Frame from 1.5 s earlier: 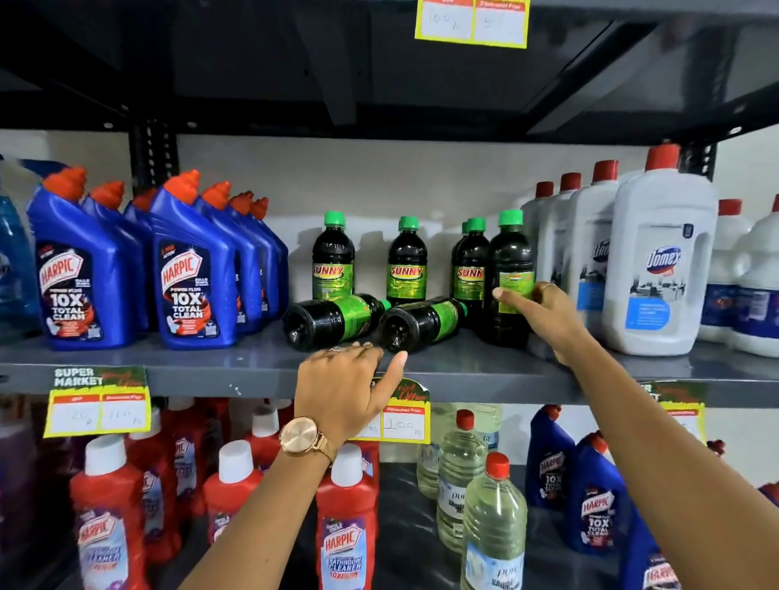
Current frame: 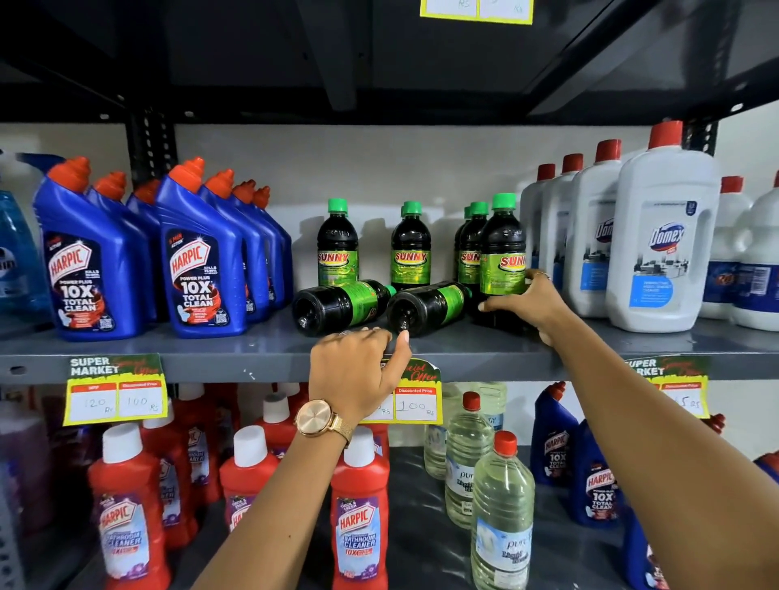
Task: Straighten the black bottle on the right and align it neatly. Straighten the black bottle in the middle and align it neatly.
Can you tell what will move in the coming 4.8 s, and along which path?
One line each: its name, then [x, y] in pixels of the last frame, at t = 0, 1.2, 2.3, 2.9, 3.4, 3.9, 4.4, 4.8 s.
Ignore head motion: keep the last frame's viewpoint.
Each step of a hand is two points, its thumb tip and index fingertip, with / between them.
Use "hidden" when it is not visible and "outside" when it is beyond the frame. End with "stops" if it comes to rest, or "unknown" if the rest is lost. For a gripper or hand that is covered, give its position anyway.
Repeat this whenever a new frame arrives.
black Sunny bottle with green cap: [427, 308] [427, 308] [417, 293] [411, 263] [415, 263] stops
left hand: [400, 329]/[381, 362] [405, 331]/[391, 350] [296, 331]/[275, 361] [297, 331]/[278, 358] [295, 330]/[276, 364] stops
right hand: [476, 311]/[503, 289] [509, 237]/[546, 237] [409, 267]/[437, 300] [396, 288]/[417, 283] [383, 304]/[426, 285] [403, 311]/[431, 293] [396, 316]/[429, 294] [398, 311]/[440, 288]

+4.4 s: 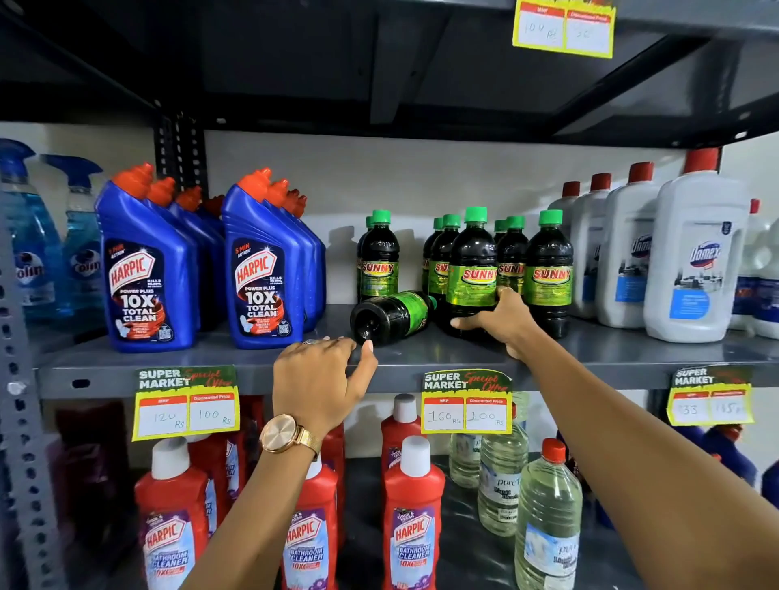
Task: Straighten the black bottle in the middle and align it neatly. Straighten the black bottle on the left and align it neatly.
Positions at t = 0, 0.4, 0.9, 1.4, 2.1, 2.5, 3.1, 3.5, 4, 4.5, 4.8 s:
black Sunny bottle with green cap: [392, 316] [392, 316] [392, 316] [390, 319] [381, 276] [388, 274] stops
left hand: [364, 342]/[347, 373] [364, 344]/[347, 376] [354, 339]/[330, 369] [347, 339]/[326, 374] stops
right hand: [449, 326]/[475, 305] [450, 322]/[485, 299] [413, 265]/[436, 296] [378, 292]/[407, 328] [360, 280]/[405, 295] [367, 310]/[398, 286] [361, 312]/[421, 277] [362, 318]/[419, 282] [367, 319]/[409, 293] [361, 320]/[393, 301] [364, 325]/[398, 309]

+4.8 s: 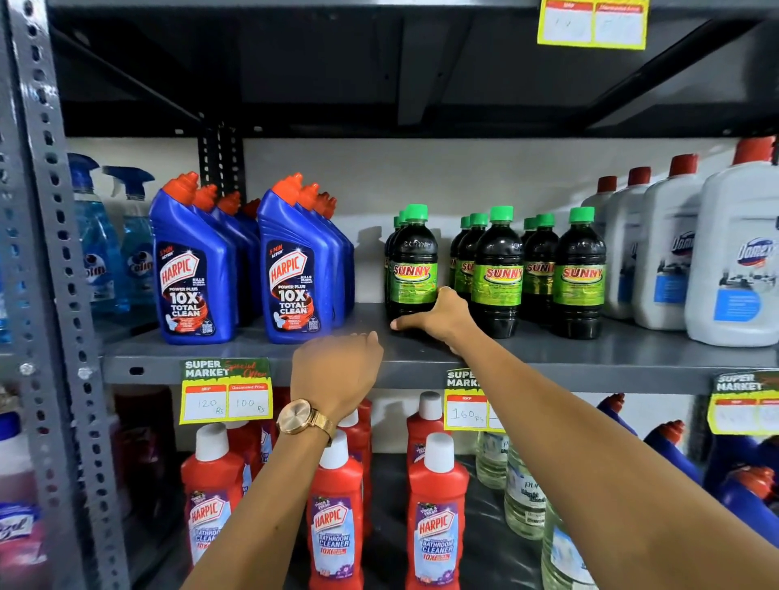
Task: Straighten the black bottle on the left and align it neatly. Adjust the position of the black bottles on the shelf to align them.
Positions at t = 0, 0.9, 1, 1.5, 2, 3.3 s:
left hand: [371, 336]/[356, 372] [442, 337]/[412, 312] [440, 334]/[411, 311] [454, 334]/[409, 310] [446, 285]/[402, 238] [574, 341]/[549, 347]
right hand: [389, 323]/[423, 308] [475, 328]/[502, 313] [476, 330]/[502, 311] [478, 326]/[500, 309] [518, 326]/[535, 299] [571, 326]/[552, 309]

